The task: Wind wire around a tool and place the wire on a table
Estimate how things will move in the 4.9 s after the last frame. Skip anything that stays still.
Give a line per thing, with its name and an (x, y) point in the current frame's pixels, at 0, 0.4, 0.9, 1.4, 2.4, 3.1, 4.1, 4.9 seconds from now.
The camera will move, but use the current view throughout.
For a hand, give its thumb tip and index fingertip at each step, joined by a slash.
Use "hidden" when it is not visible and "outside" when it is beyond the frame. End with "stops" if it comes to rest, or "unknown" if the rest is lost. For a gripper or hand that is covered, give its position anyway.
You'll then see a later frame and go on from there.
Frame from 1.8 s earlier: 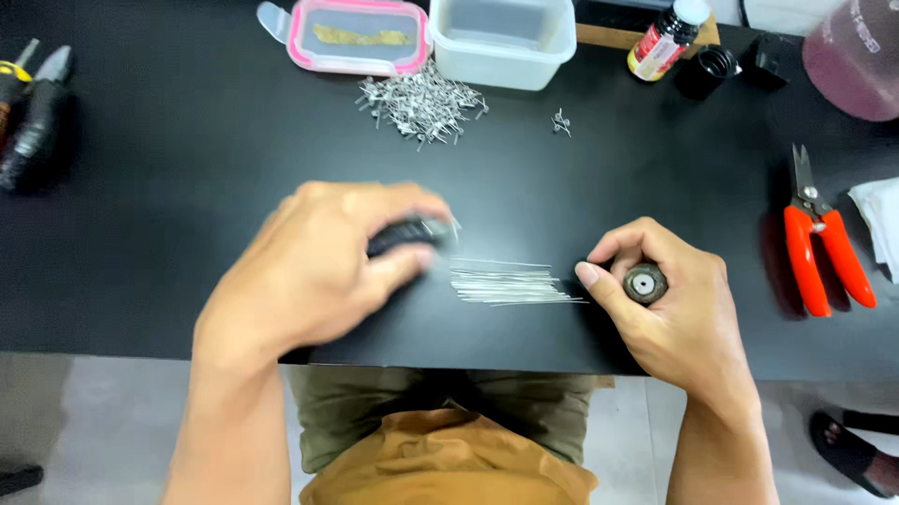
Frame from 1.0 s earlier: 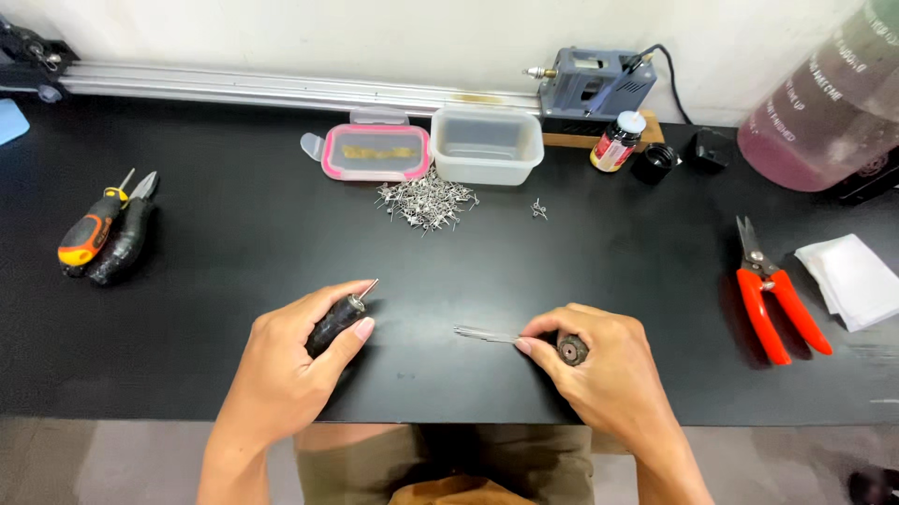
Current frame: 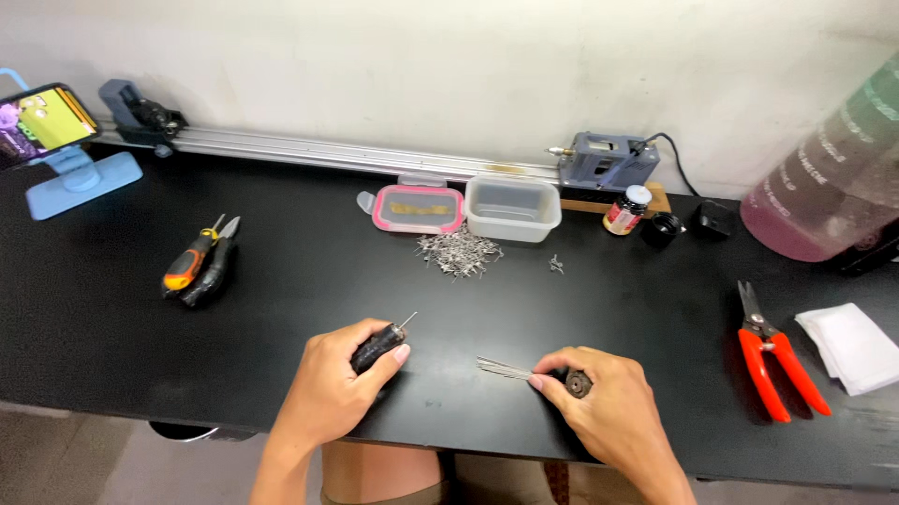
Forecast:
black taped tool with metal pin: (378, 346) (416, 374) (522, 415) (523, 413) (431, 386) (438, 381) (485, 444) (487, 423)
worn gray cylindrical winding tool: (577, 382) (626, 367) (565, 414) (573, 416) (590, 391) (590, 397) (615, 408) (581, 392)
bunch of straight wires: (506, 370) (521, 350) (524, 358) (526, 366) (519, 383) stops
thin metal wire: hidden hidden hidden hidden hidden hidden (534, 451) (539, 389)
left hand: (403, 349)/(393, 354) (440, 382)/(448, 374) (552, 425)/(554, 418) (552, 424)/(553, 419) (461, 394)/(461, 367) (468, 392)/(472, 366) (508, 482)/(541, 446) (520, 460)/(537, 410)
right hand: (534, 378)/(537, 381) (591, 346)/(588, 315) (529, 401)/(568, 317) (549, 412)/(561, 320) (547, 380)/(547, 387) (546, 385)/(545, 390) (556, 424)/(562, 429) (597, 391)/(584, 368)

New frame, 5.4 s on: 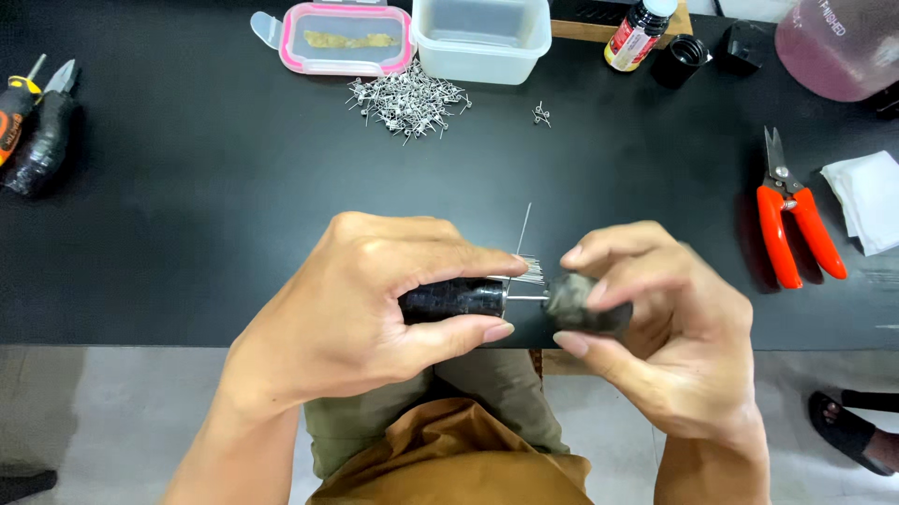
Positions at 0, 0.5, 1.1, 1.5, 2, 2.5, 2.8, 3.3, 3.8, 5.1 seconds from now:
black taped tool with metal pin: (454, 300) (462, 306) (506, 312) (501, 305) (485, 303) (485, 311) (474, 304) (456, 301) (412, 257) (427, 311)
worn gray cylindrical winding tool: (587, 304) (556, 305) (562, 301) (557, 289) (544, 283) (547, 296) (544, 291) (612, 255) (601, 265) (675, 272)
thin metal wire: (520, 248) (504, 264) (511, 285) (515, 300) (512, 320) (509, 313) (502, 296) (504, 294) (459, 261) hidden
left hand: (510, 328)/(523, 271) (510, 334)/(519, 277) (509, 341)/(565, 230) (502, 329)/(530, 275) (497, 330)/(500, 290) (496, 336)/(527, 278) (485, 336)/(515, 188) (497, 323)/(504, 276) (440, 281)/(452, 251) (461, 341)/(508, 282)
right hand: (562, 337)/(600, 305) (552, 340)/(587, 292) (612, 262)/(592, 349) (598, 234)/(589, 329) (543, 331)/(538, 215) (539, 321)/(535, 281) (555, 307)/(551, 289) (560, 244)/(574, 233) (550, 253)/(553, 253) (581, 273)/(593, 282)

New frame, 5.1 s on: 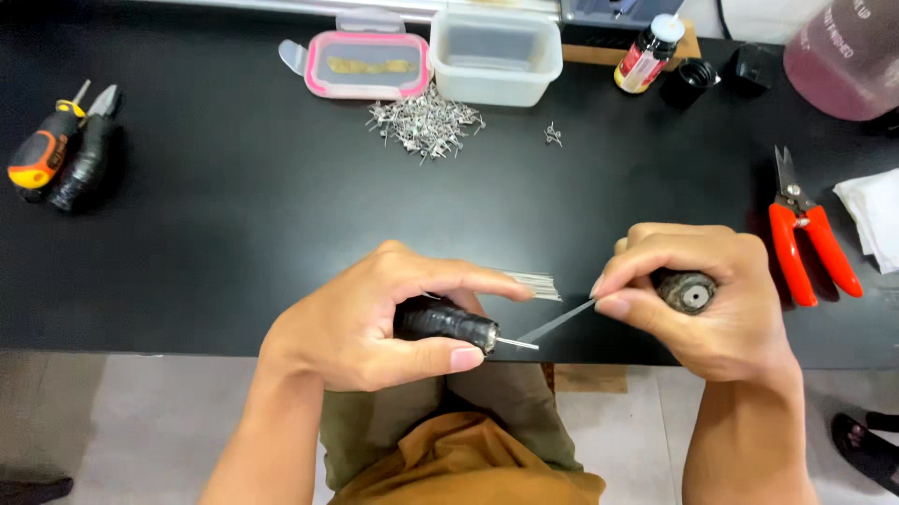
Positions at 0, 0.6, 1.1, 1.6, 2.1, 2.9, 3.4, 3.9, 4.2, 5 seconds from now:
black taped tool with metal pin: (447, 325) (464, 346) (465, 348) (466, 349) (456, 259) (476, 281) (525, 304) (519, 298) (512, 293) (504, 292)
worn gray cylindrical winding tool: (687, 290) (645, 297) (641, 301) (635, 305) (587, 267) (574, 279) (579, 291) (579, 286) (573, 285) (564, 277)
thin metal wire: (556, 323) (535, 344) (531, 347) (530, 348) (513, 216) (518, 243) (567, 339) (560, 320) (542, 322) (530, 292)
left hand: (479, 356)/(524, 299) (497, 390)/(548, 325) (498, 392)/(540, 346) (501, 394)/(542, 351) (505, 289)/(515, 234) (515, 311)/(527, 260) (534, 324)/(559, 276) (530, 328)/(571, 191) (526, 315)/(529, 288) (516, 317)/(518, 283)
right hand: (595, 290)/(606, 299) (564, 308)/(566, 313) (559, 311)/(567, 318) (553, 317)/(563, 323) (586, 276)/(604, 244) (573, 312)/(608, 266) (580, 312)/(581, 214) (572, 320)/(564, 271) (570, 321)/(564, 269) (551, 305)/(544, 261)

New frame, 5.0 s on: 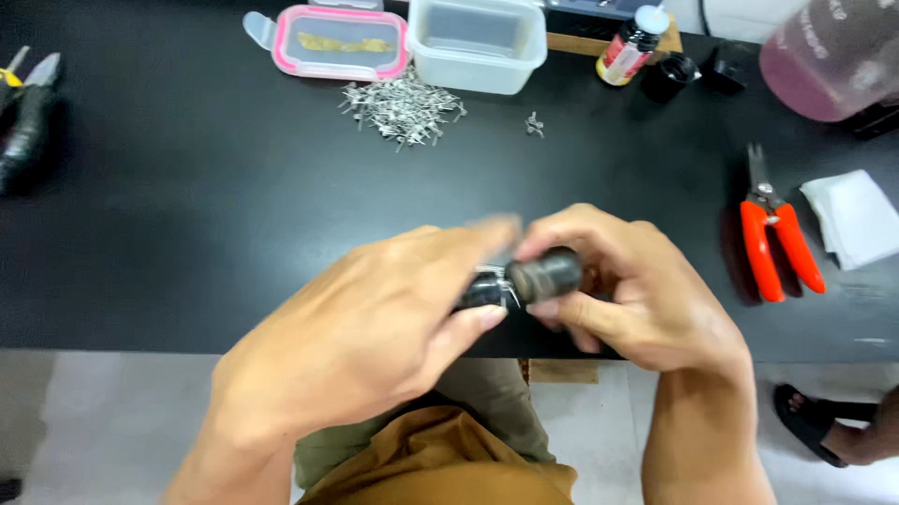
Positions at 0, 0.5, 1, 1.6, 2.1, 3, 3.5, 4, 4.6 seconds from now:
black taped tool with metal pin: (483, 290) (455, 296) (430, 274) (360, 226) (414, 284) (447, 331) (448, 331) (453, 281) (460, 289)
worn gray cylindrical winding tool: (545, 275) (607, 262) (593, 275) (580, 285) (690, 265) (642, 286) (631, 279) (586, 286) (556, 290)
thin metal wire: (510, 290) (499, 291) (476, 277) hidden hidden hidden hidden hidden hidden
thin metal wire: hidden hidden hidden hidden (560, 264) (526, 329) (528, 320) (518, 231) (505, 243)
left hand: (495, 316)/(497, 281) (490, 334)/(507, 213) (459, 295)/(470, 271) (388, 250)/(393, 124) (453, 315)/(494, 259) (478, 377)/(538, 313) (485, 381)/(524, 334) (507, 313)/(523, 257) (504, 313)/(517, 267)
right hand: (531, 303)/(525, 258) (593, 293)/(625, 239) (544, 262)/(552, 266) (517, 284)/(523, 273) (596, 254)/(602, 264) (555, 297)/(558, 302) (549, 303)/(562, 279) (558, 315)/(610, 266) (553, 322)/(588, 282)

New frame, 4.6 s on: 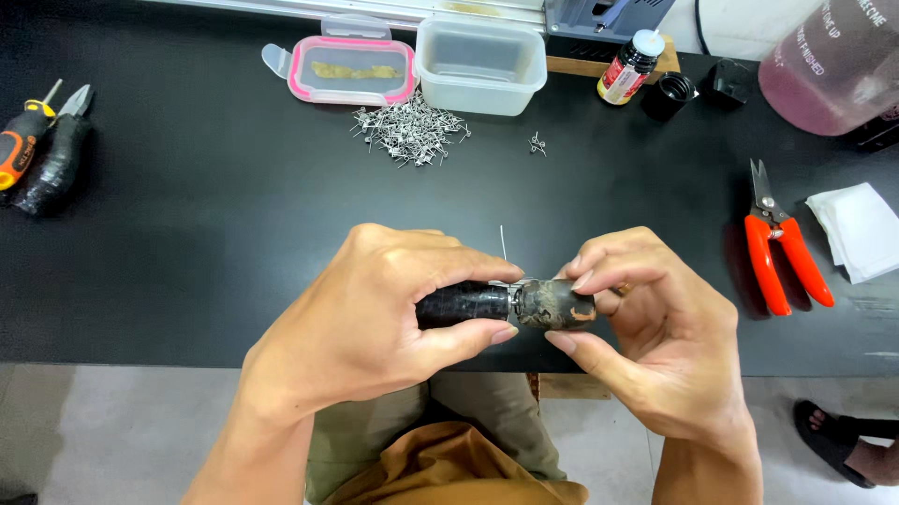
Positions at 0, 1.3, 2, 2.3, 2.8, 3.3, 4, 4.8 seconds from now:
black taped tool with metal pin: (464, 304) (493, 311) (484, 313) (483, 311) (464, 315) (433, 286) (384, 265) (442, 355)
worn gray cylindrical winding tool: (556, 304) (555, 299) (544, 293) (541, 300) (612, 270) (597, 285) (596, 291) (616, 306)
thin metal wire: (506, 260) (521, 334) (510, 316) (505, 305) (507, 310) (475, 287) hidden hidden
left hand: (505, 327)/(517, 283) (508, 332)/(517, 296) (498, 337)/(478, 325) (485, 345)/(520, 213) (499, 343)/(517, 245) (462, 307)/(473, 277) (414, 282)/(426, 169) (470, 400)/(527, 342)
right hand: (554, 335)/(586, 296) (550, 342)/(546, 282) (541, 354)/(539, 234) (564, 261)/(586, 335) (585, 287)/(600, 242) (551, 273)/(557, 279) (541, 283)/(539, 292) (540, 324)/(542, 329)

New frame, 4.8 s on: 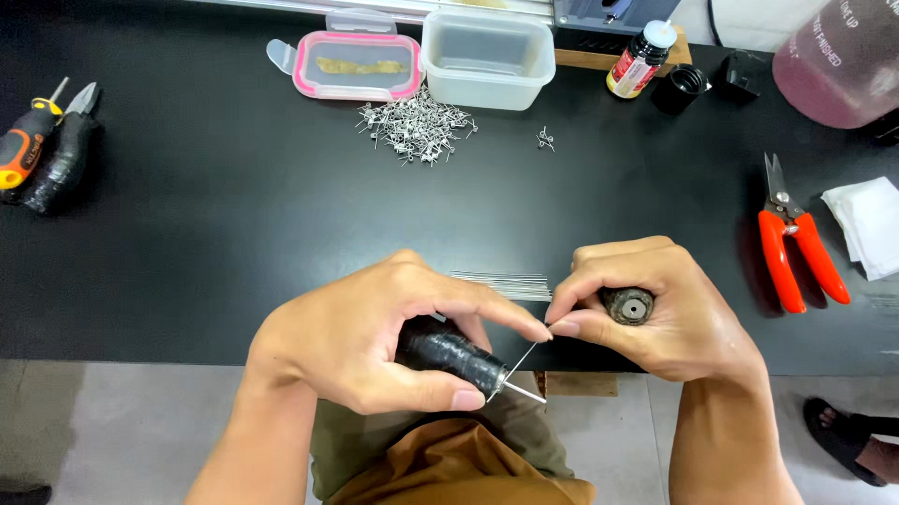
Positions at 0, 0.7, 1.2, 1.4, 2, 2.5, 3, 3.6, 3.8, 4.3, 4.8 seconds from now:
black taped tool with metal pin: (452, 355) (458, 357) (459, 306) (462, 307) (467, 312) (505, 323) (500, 317) (496, 310) (500, 312) (495, 312) (468, 317)
worn gray cylindrical winding tool: (629, 304) (627, 303) (589, 310) (590, 309) (566, 314) (564, 312) (559, 307) (554, 292) (556, 297) (552, 301) (618, 275)
thin metal wire: (521, 359) (527, 355) (522, 260) (522, 260) (509, 272) (551, 342) (539, 335) (524, 326) (518, 310) (519, 305) (512, 311)
left hand: (481, 400)/(539, 341) (484, 400)/(533, 359) (517, 354)/(524, 283) (516, 342)/(526, 283) (514, 340)/(521, 292) (517, 349)/(534, 304) (509, 347)/(546, 206) (509, 333)/(504, 310) (502, 336)/(525, 279) (496, 343)/(526, 226) (502, 341)/(517, 246)
right hand: (551, 322)/(553, 327) (550, 321)/(558, 325) (578, 335)/(611, 285) (566, 342)/(609, 294) (563, 348)/(598, 307) (589, 313)/(553, 250) (564, 327)/(549, 288) (562, 344)/(565, 256) (591, 238)/(579, 335) (583, 275)/(599, 329) (568, 266)/(582, 249)

